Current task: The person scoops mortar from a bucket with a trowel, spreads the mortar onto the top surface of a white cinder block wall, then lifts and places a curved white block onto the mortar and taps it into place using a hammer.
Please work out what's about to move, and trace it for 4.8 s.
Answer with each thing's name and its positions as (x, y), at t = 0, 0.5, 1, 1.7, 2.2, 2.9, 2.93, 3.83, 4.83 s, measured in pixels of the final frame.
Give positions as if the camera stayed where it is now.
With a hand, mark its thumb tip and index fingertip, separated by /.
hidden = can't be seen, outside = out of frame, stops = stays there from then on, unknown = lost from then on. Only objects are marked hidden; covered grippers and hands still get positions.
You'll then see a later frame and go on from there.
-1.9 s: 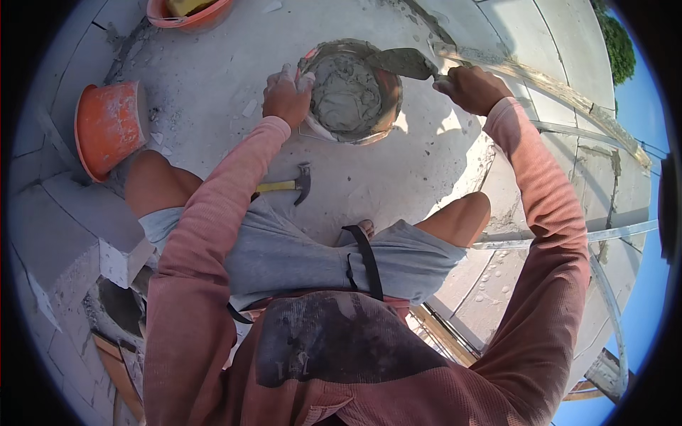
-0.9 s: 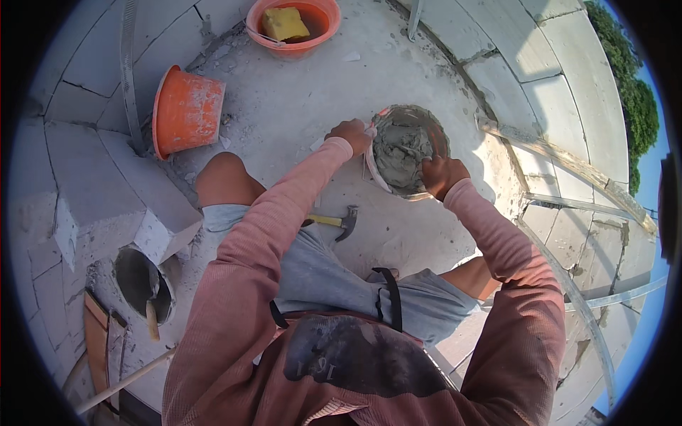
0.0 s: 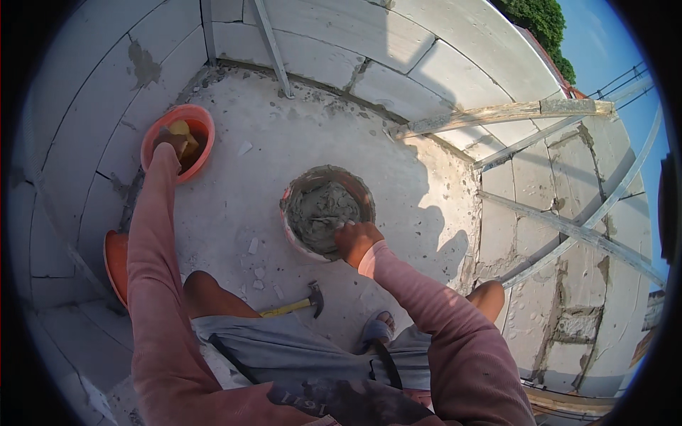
mortar bucket with wire handle: (327, 212) (327, 212) (327, 212) (327, 212) (327, 212) (321, 217) (326, 217) (343, 220) (333, 217)
wooden-handled trowel: (330, 220) (330, 221) (325, 220) (322, 224) (338, 227) (322, 185) (325, 185) (345, 242) (345, 220)
yellow sponge: (182, 136) (297, 143) (338, 178) (324, 192) (206, 108) (176, 157) stops
left hand: (186, 132)/(173, 127) (298, 144)/(282, 123) (334, 175)/(324, 156) (327, 175)/(319, 168) (197, 86)/(199, 95) (274, 213)/(274, 215) (276, 212)/(277, 214) (308, 221)/(309, 216) (296, 211)/(295, 206)
right hand: (348, 240)/(346, 237) (341, 235)/(341, 235) (332, 240)/(330, 239) (332, 240)/(330, 241) (353, 236)/(351, 236) (351, 190)/(349, 186) (346, 192)/(345, 188) (343, 236)/(343, 248) (368, 235)/(369, 226)

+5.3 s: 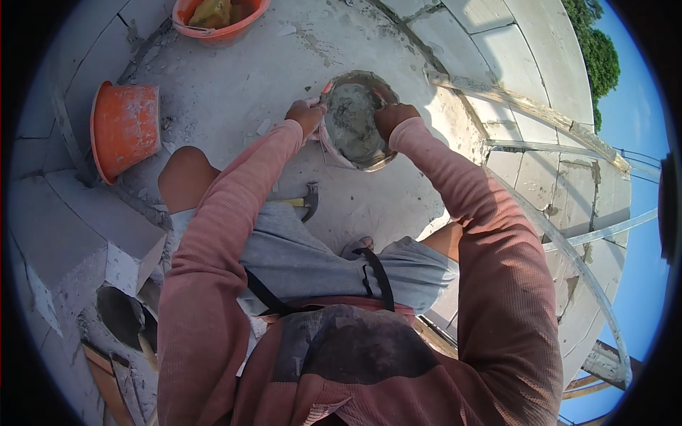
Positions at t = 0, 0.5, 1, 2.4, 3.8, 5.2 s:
wooden-handled trowel: (377, 102) (393, 116) (377, 154) (382, 139) (356, 122) (384, 130)
right hand: (387, 126)/(389, 125) (414, 133)/(419, 129) (377, 149)/(385, 160) (392, 145)/(399, 139) (366, 130)/(370, 130) (401, 130)/(416, 142)

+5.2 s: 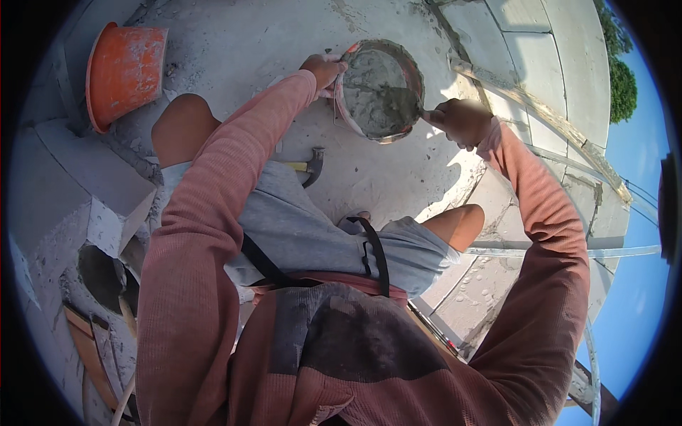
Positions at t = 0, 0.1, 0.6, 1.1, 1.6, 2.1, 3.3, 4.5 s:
mortar bucket with wire handle: (378, 91) (377, 90) (376, 90) (376, 82) (372, 76) (368, 71) (368, 70) (358, 69)
wooden-handled trowel: (408, 108) (427, 111) (399, 129) (402, 122) (405, 59) (418, 45) (410, 41) (390, 44)
left hand: (346, 63)/(342, 62) (348, 61)/(344, 60) (349, 60)/(345, 57) (352, 44)/(347, 39) (322, 49)/(309, 46) (328, 46)/(321, 33) (329, 41)/(330, 43) (328, 41)/(328, 43)
right hand: (426, 111)/(438, 126) (449, 107)/(465, 126) (392, 121)/(402, 132) (416, 114)/(414, 132) (444, 45)/(444, 44) (491, 46)/(483, 51) (475, 37)/(471, 45) (410, 30)/(411, 36)

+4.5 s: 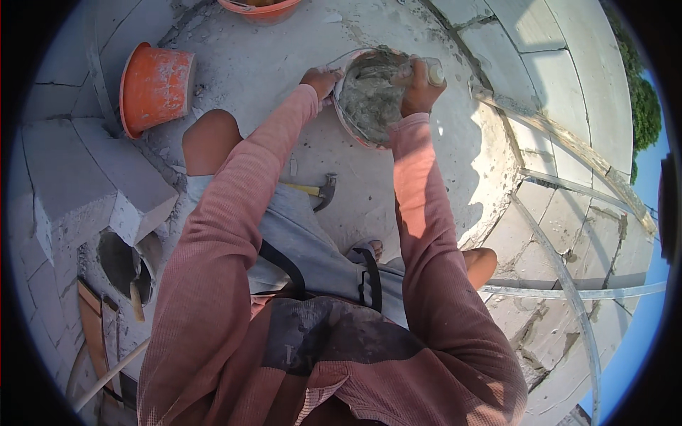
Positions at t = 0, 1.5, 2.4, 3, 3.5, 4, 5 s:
mortar bucket with wire handle: (373, 98) (386, 105) (386, 104) (383, 100) (380, 100) (378, 101) hidden
wooden-handled trowel: (399, 72) (412, 69) (446, 98) (409, 137) (439, 187) (395, 197) (399, 150)
left hand: (343, 70)/(344, 72) (373, 54)/(363, 53) (377, 52)/(371, 50) (355, 50)/(348, 48) (339, 53)/(331, 58) (340, 54)/(331, 60) unknown
right hand: (418, 57)/(419, 64) (446, 87)/(437, 70) (474, 114)/(490, 120) (412, 185)/(421, 167) (433, 224)/(440, 214) (406, 226)/(391, 239) (391, 155)/(367, 166)

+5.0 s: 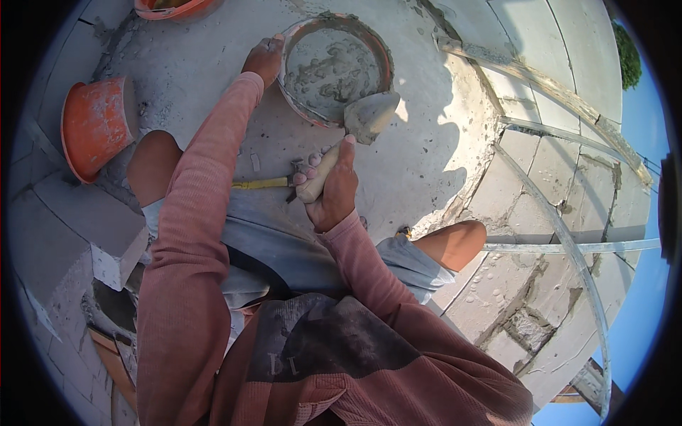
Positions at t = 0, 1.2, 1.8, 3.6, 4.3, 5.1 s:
wooden-handled trowel: (361, 125) (406, 61) (374, 124) (369, 99) (315, 33) (398, 36)
right hand: (353, 133)/(328, 149) (408, 111)/(424, 114) (384, 162)/(387, 183) (433, 123)/(427, 101) (332, 21)/(365, 23) (464, 31)/(452, 56)

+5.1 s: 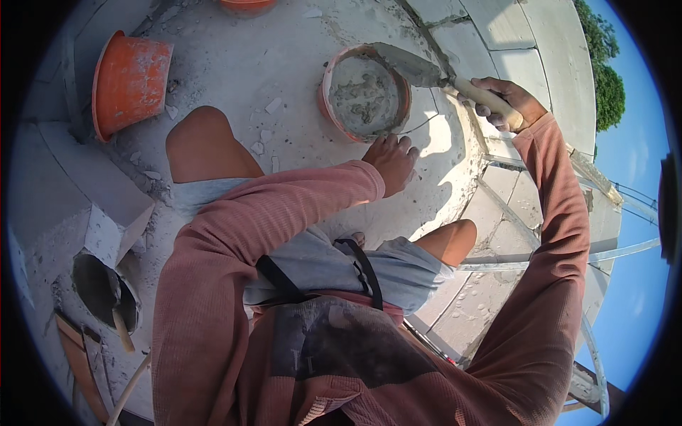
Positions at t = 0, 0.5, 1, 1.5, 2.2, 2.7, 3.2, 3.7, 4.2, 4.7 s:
wooden-handled trowel: (428, 75) (488, 143) (403, 72) (385, 90) (398, 118) (376, 124) (388, 116) (379, 98) (378, 111) (383, 83)
left hand: (409, 179)/(409, 155) (393, 116)/(399, 81) (328, 74)/(310, 80) (329, 74)/(316, 76) (334, 84)/(321, 82) (326, 81)/(317, 83) (328, 81)/(327, 84) (328, 80)/(322, 83) stops
right hand: (478, 78)/(466, 95) (519, 178)/(497, 178) (423, 80)/(425, 77) (416, 119)/(407, 105) (406, 115)/(420, 123) (390, 112)/(385, 126) (432, 114)/(417, 124) (400, 115)/(399, 105) (406, 119)/(405, 112) (411, 87)/(409, 83)

